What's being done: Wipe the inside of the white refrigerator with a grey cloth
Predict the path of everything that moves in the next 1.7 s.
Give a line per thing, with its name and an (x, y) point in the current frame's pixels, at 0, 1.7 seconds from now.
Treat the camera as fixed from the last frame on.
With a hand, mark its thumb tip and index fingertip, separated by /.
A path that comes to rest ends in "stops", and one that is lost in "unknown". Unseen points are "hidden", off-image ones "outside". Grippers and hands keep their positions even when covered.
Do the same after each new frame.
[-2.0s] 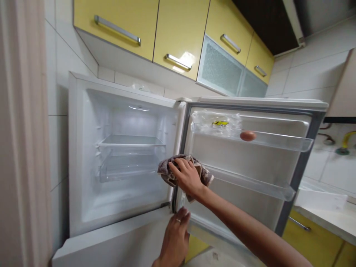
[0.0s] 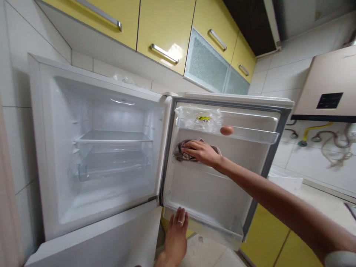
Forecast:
grey cloth: (192, 151) (276, 155)
right hand: (190, 152)/(181, 152) (285, 151)/(297, 144)

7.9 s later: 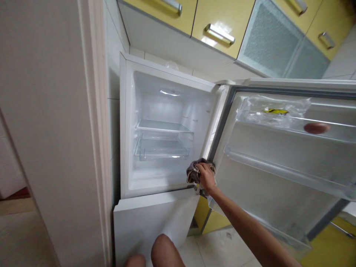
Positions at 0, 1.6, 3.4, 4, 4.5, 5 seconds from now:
grey cloth: (199, 174) (191, 211) (185, 205) (169, 197) (175, 194) (157, 188)
right hand: (201, 173)/(194, 166) (197, 207)/(194, 195) (192, 206)/(187, 205) (183, 207)/(177, 192) (189, 181)/(180, 181) (157, 200)/(161, 181)

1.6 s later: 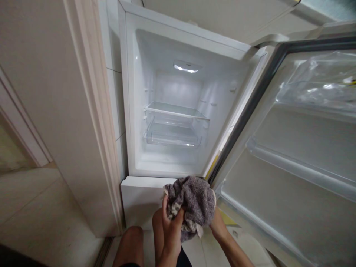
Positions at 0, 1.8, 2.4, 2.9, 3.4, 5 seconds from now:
grey cloth: (190, 204) (186, 197) (169, 185) (176, 183) (158, 173) (169, 172)
left hand: (180, 202)/(167, 193) (182, 211)/(173, 197) (176, 182)/(167, 185) (173, 186)/(162, 182) (157, 184)/(152, 170) unknown
right hand: (198, 203)/(198, 188) (194, 200)/(188, 197) (182, 198)/(180, 181) (194, 173)/(185, 170) (154, 185)/(164, 167) (161, 180)/(163, 178)

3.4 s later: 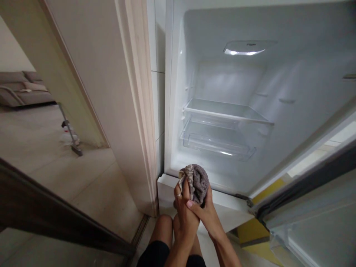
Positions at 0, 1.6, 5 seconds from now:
grey cloth: (194, 184) (207, 186) hidden
right hand: (190, 200)/(201, 177) (198, 195)/(199, 190) unknown

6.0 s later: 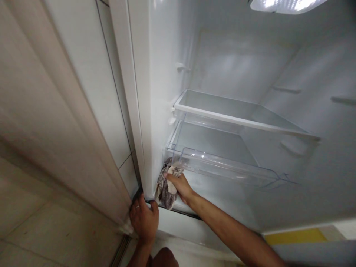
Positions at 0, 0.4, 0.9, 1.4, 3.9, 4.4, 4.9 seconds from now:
grey cloth: (169, 182) (175, 174) hidden hidden hidden hidden (231, 183)
right hand: (163, 175)/(164, 173) (172, 172)/(171, 170) unknown

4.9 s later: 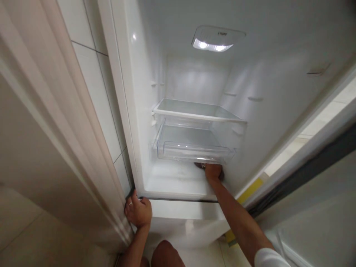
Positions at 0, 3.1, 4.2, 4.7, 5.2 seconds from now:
grey cloth: (209, 169) hidden (173, 135) (185, 135) (197, 135)

